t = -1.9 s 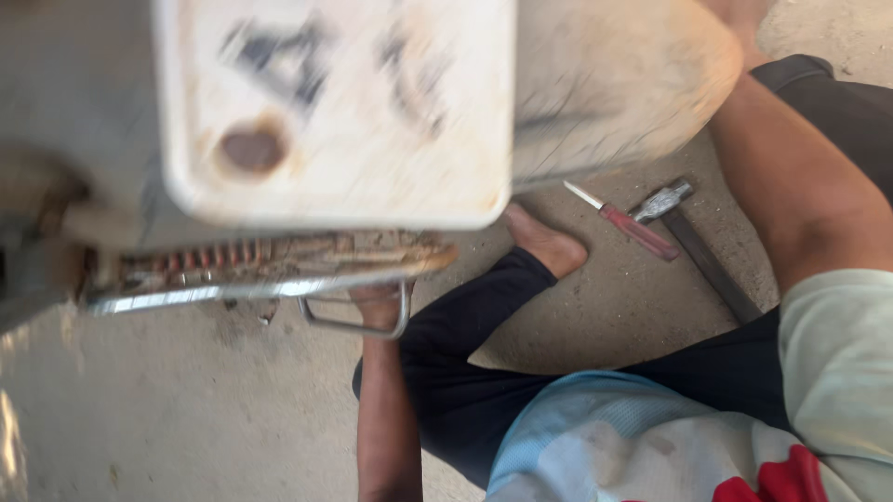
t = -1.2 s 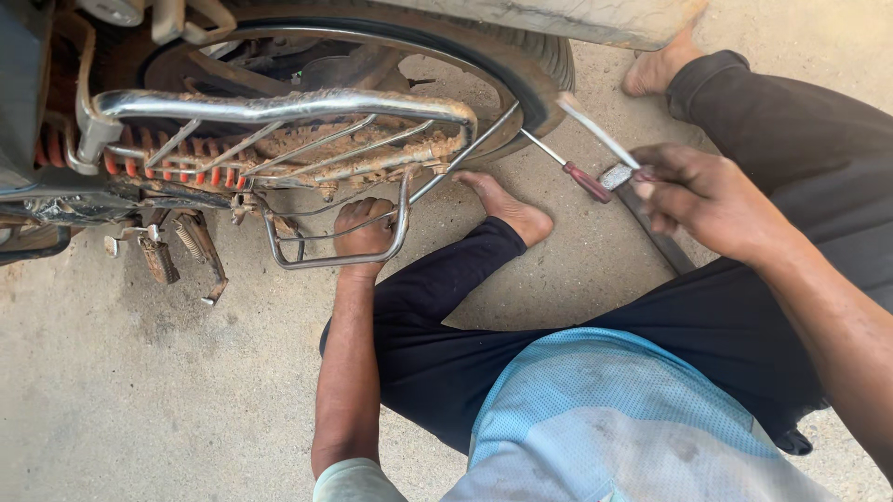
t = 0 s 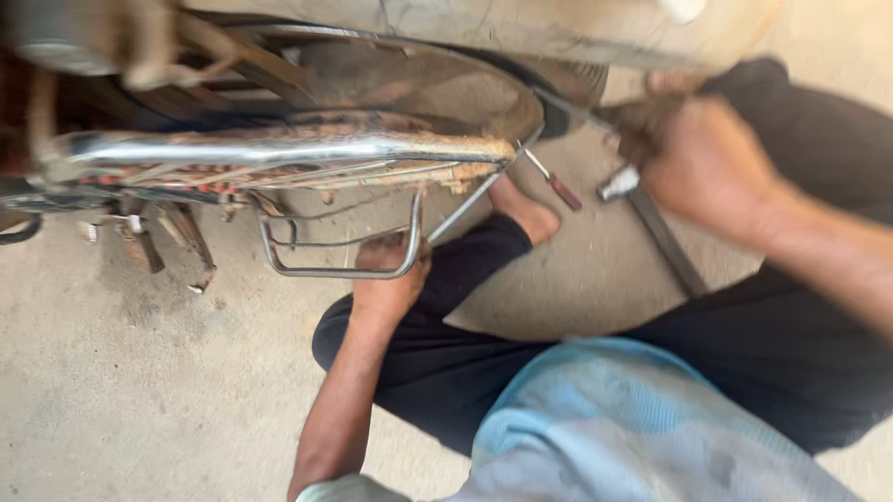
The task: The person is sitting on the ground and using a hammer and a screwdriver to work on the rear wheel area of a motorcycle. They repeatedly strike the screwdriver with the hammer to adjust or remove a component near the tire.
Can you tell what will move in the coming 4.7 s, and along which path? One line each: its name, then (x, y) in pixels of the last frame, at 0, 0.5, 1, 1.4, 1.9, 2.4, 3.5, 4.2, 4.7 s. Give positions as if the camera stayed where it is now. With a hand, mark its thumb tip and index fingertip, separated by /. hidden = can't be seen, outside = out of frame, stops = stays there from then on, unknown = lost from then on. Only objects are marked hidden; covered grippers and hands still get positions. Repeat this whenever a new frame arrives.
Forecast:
large red-handled screwdriver: (603, 128) (596, 128) (583, 157) (601, 123) (575, 134) (589, 193) (585, 156) (592, 159) (601, 158)
long steel tire lever: (472, 199) (466, 195) (472, 208) (463, 203) (462, 204) (451, 227) (391, 186) (409, 194) (412, 204)
left hand: (423, 257)/(413, 253) (417, 255)/(408, 253) (418, 257)/(415, 259) (407, 263)/(403, 259) (409, 263)/(403, 259) (409, 268)/(404, 268) (400, 259)/(382, 270) (421, 271)/(400, 280) (414, 272)/(403, 273)
right hand: (597, 127)/(590, 93) (623, 166)/(602, 129) (578, 145)/(572, 120) (625, 147)/(613, 128) (586, 136)/(585, 141) (582, 207)/(576, 179) (601, 169)/(585, 143) (600, 136)/(593, 143) (599, 167)/(590, 157)

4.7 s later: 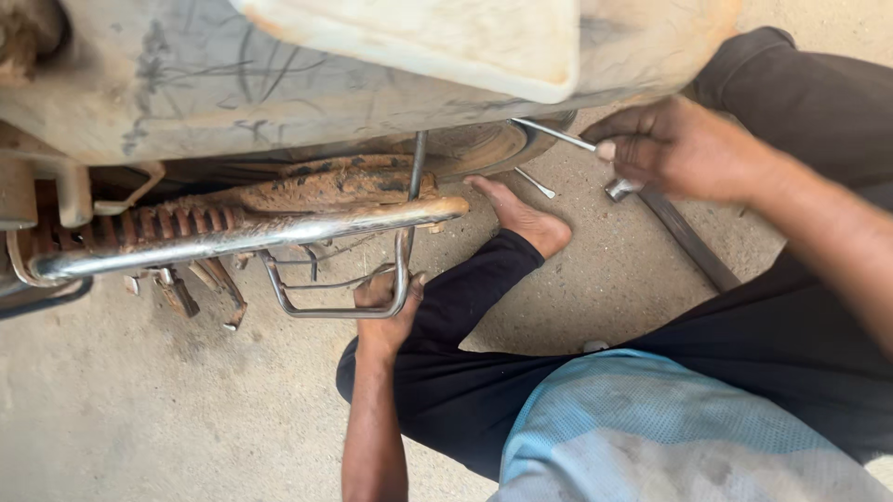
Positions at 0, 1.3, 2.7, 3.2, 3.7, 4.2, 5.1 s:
large red-handled screwdriver: (597, 149) (613, 168) (582, 187) (596, 166) (530, 177) (489, 142) hidden
long steel tire lever: (413, 209) (475, 240) hidden hidden hidden hidden (441, 113)
left hand: (420, 277)/(409, 279) (481, 347)/(458, 350) (496, 176)/(480, 173) (495, 146)/(487, 154) (477, 129)/(474, 130) (476, 141)/(471, 139) (471, 151)/(465, 146)
right hand: (594, 159)/(587, 148) (619, 185)/(613, 168) (578, 198)/(572, 197) (597, 203)/(583, 182) (526, 195)/(528, 198) (478, 148)/(466, 148) (480, 165)/(492, 136)

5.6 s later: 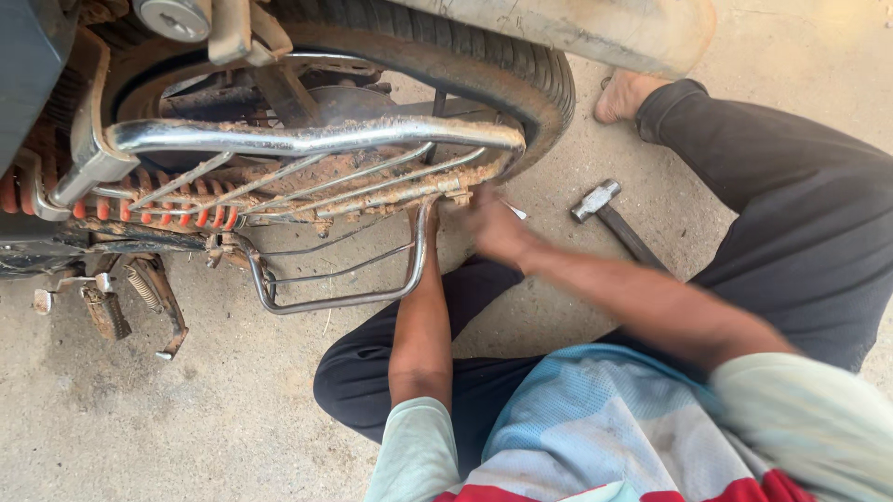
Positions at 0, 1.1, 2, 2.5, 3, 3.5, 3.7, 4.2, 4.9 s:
short sledge hammer: (618, 229) (618, 229) (618, 229) (618, 229) (618, 229) (618, 229) (618, 229) (618, 229) (587, 223)
large red-handled screwdriver: hidden hidden hidden hidden (452, 210) (603, 161) (598, 189) (586, 200) (575, 196)
long steel tire lever: (434, 139) (427, 157) (422, 167) (435, 147) (434, 136) (430, 148) (465, 176) stops
left hand: (447, 186)/(440, 179) (454, 178)/(449, 171) (421, 193)/(436, 165) (431, 169)/(439, 164) (431, 163)/(435, 160) (428, 163)/(430, 158) (485, 182)/(468, 168) (609, 216)/(604, 206) (594, 227)/(585, 201)
right hand: (453, 199)/(450, 198) (493, 196)/(504, 176) (419, 220)/(420, 211) (433, 215)/(433, 212) (451, 198)/(457, 199) (608, 174)/(618, 174) (603, 222)/(604, 221) (607, 228)/(602, 244) (575, 200)/(588, 190)

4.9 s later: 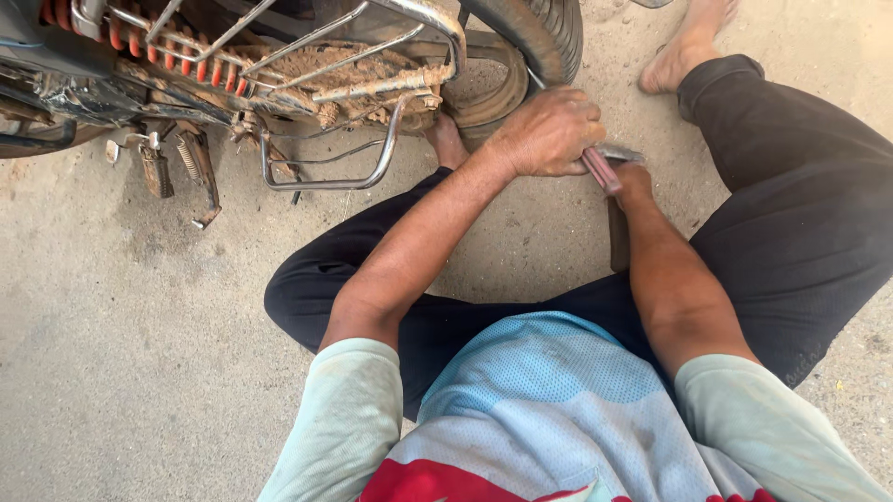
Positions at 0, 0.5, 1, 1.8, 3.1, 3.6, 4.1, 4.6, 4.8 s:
short sledge hammer: (619, 198) (653, 158) (648, 169) (602, 175) (608, 199) (602, 198) (586, 212) (576, 221) (595, 198)
large red-handled screwdriver: (575, 131) (570, 106) (586, 91) (552, 125) (553, 138) (555, 133) (545, 150) (541, 162) (538, 142)
long steel tire lever: (435, 59) (435, 59) (435, 59) (463, 98) (484, 93) (498, 81) (462, 113) (433, 111) (421, 111)
left hand: (589, 167)/(584, 138) (598, 148)/(585, 122) (623, 122)/(602, 97) (463, 151)/(443, 152) (460, 133)/(444, 133) (460, 136)/(445, 135) (454, 147)/(437, 142) (449, 144)/(430, 136) (452, 139)/(433, 132)
right hand: (608, 168)/(626, 162) (666, 119)/(659, 130) (623, 150)/(640, 140) (565, 168)/(585, 156) (569, 189)/(582, 170) (561, 187)/(576, 170) (553, 200)/(565, 188) (544, 209)/(562, 188) (557, 188)/(572, 173)

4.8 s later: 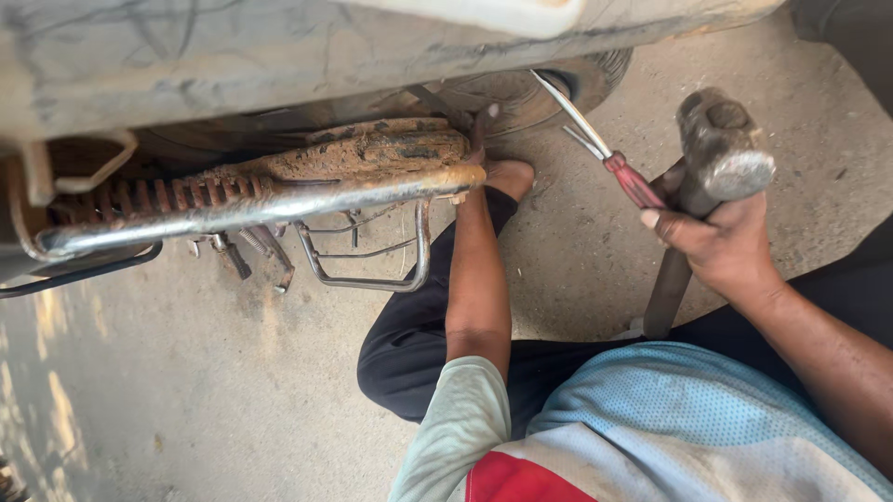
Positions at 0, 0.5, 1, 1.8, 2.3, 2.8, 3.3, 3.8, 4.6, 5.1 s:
short sledge hammer: (700, 198) (767, 175) (814, 184) (861, 250) (869, 247) outside (797, 215) (883, 201) (661, 212) (661, 212)
large red-handled screwdriver: (610, 159) (649, 117) (649, 99) (661, 115) (653, 129) (683, 65) (675, 68) (662, 41) (643, 33) (589, 119)
long steel tire lever: (444, 109) (446, 25) (399, 97) stops
left hand: (487, 117)/(463, 113) (496, 101)/(478, 99) (734, 131)/(777, 99) (739, 157)/(709, 148) (752, 172)/(719, 153) (807, 60)/(763, 63) (772, 50)/(766, 46) (774, 48)/(739, 45) (475, 56)/(463, 63) (477, 33)/(457, 40)
right hand: (649, 219)/(667, 192) (702, 184)/(737, 160) (782, 163)/(802, 124) (859, 260)/(854, 213) (841, 266)/(858, 223) outside (838, 168)/(876, 118) (849, 152)/(873, 105) (741, 12)/(685, 29) (569, 168)/(570, 132)

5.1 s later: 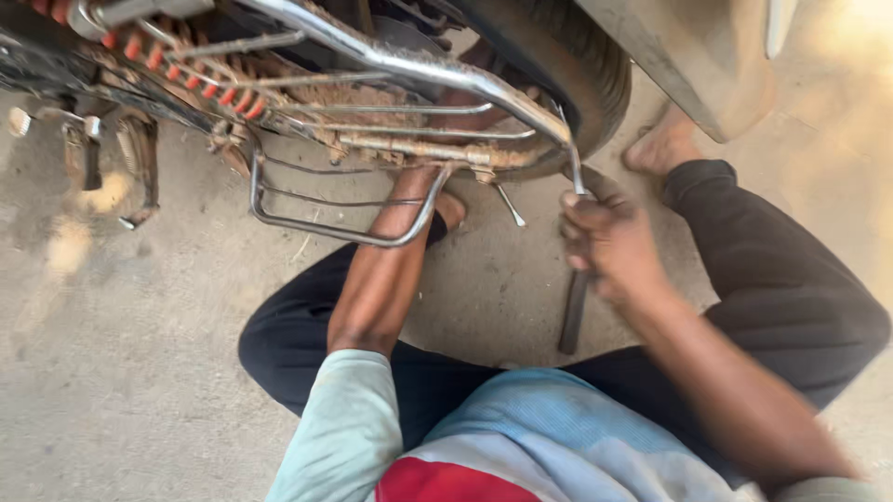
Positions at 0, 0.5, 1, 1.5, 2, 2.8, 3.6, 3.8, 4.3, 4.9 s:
short sledge hammer: (576, 290) (576, 290) (576, 290) (575, 272) (662, 249) (698, 268) (737, 292) (699, 258) (609, 246) (613, 271)
large red-handled screwdriver: (579, 192) (553, 208) (616, 179) (630, 180) (625, 191) (632, 163) (635, 164) (634, 158) (635, 168) (626, 157)
left hand: (474, 114)/(452, 112) (496, 133)/(469, 117) (654, 238)/(700, 234) (661, 198)/(649, 195) (666, 186)/(645, 188) (654, 181)/(640, 182) (665, 176)/(652, 170) (663, 180)/(655, 166) (647, 185)/(658, 162) (499, 116)/(481, 98)
right hand: (558, 220)/(557, 199) (538, 219)/(541, 202) (629, 181)/(615, 174) (568, 251)/(592, 246) (689, 218)/(681, 218) (717, 254)/(719, 248) (732, 250)/(733, 247) (705, 247)/(726, 237) (604, 230)/(620, 229) (636, 173)/(622, 161)

